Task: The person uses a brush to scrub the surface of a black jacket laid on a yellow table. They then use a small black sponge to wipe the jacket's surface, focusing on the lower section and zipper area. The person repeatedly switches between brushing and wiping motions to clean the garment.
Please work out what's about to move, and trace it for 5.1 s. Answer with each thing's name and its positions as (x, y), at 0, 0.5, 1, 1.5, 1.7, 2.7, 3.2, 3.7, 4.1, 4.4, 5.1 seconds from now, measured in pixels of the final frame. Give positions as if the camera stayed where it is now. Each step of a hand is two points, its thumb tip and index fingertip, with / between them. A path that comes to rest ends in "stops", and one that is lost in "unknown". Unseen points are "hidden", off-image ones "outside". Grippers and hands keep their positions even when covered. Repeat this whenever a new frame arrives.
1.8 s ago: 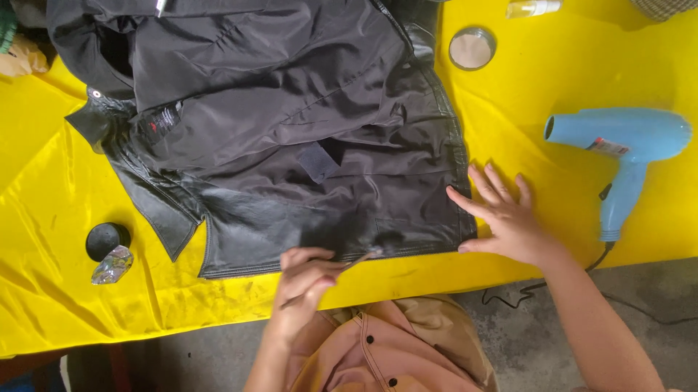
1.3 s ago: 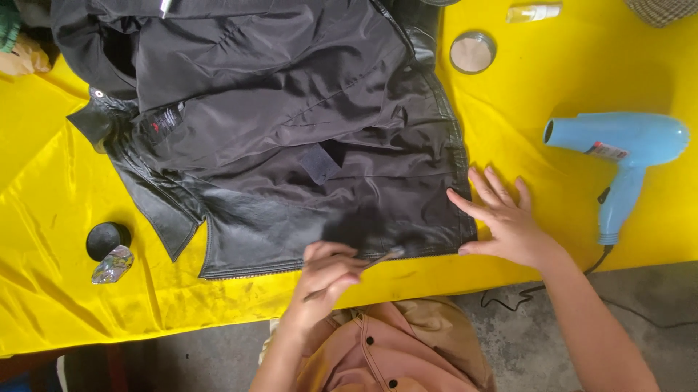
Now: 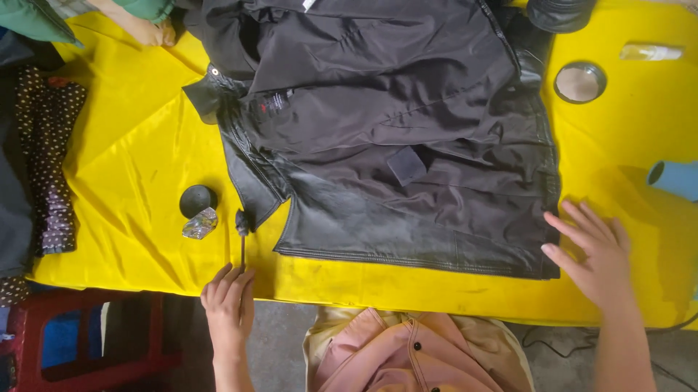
long-handled brush with black head: (242, 257) (241, 239) stops
small black sponge: (406, 166) (406, 166) (432, 168) hidden hidden hidden hidden hidden (544, 277) (536, 276) (519, 276)
left hand: (250, 283)/(250, 271) (277, 235)/(289, 213) (434, 183)/(440, 157) (494, 260)/(504, 252) (470, 260)/(478, 252) (444, 249)/(450, 241) (471, 273)/(485, 262) (542, 284)/(549, 275) (541, 280)/(549, 273) (535, 273)/(540, 261) (515, 279)/(524, 269)
right hand: (544, 245)/(543, 216) (556, 235)/(552, 216) (551, 236)/(551, 214) (546, 238)/(544, 217) (548, 238)/(544, 216) (542, 241)/(541, 220) (546, 236)/(542, 219) (530, 223)/(540, 216) (533, 224)/(544, 217) (533, 224)/(547, 216) (504, 219)/(537, 209)

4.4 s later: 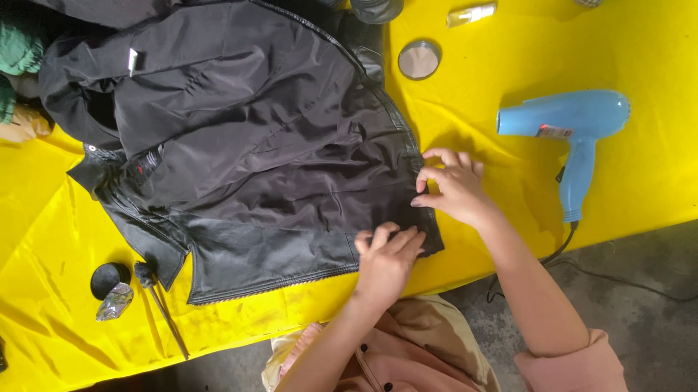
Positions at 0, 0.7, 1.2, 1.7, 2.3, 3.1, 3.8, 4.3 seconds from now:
small black sponge: (428, 251) (412, 257) (407, 243) (389, 249) (375, 265) (407, 257) (437, 250) (381, 300)
left hand: (420, 250)/(421, 238) (407, 261)/(410, 249) (406, 251)/(407, 240) (388, 255)/(389, 246) (368, 269)/(376, 258) (393, 246)/(394, 233) (430, 256)/(437, 248) (373, 298)/(380, 292)
right hand: (416, 203)/(425, 192) (388, 208)/(416, 189) (392, 194)/(411, 175) (393, 192)/(412, 173) (355, 195)/(357, 146) (359, 191)/(358, 146) (389, 192)/(384, 151) (391, 185)/(388, 149)

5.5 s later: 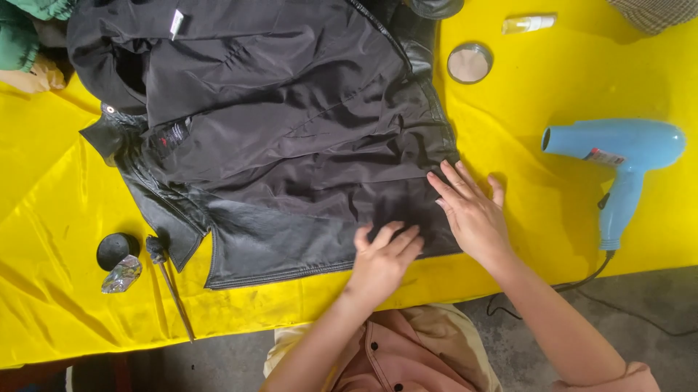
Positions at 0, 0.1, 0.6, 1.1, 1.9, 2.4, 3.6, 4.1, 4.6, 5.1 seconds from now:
small black sponge: hidden hidden (392, 259) hidden hidden (58, 286) (75, 279) stops
left hand: (410, 246)/(418, 242) (388, 252)/(395, 250) (394, 261)/(391, 254) (414, 244)/(420, 241) (310, 283)/(313, 273) (67, 298)/(48, 290) (241, 188)/(239, 166) (270, 214)/(235, 164) (281, 298)/(259, 270) (275, 311)/(273, 297)
right hand: (443, 200)/(428, 178) (442, 201)/(428, 178) (467, 260)/(453, 203) (467, 250)/(453, 201) (464, 248)/(453, 202) (347, 150)/(366, 129) (293, 194)/(279, 166) (292, 214)/(282, 160) (482, 160)/(479, 135) (623, 165)/(635, 177)

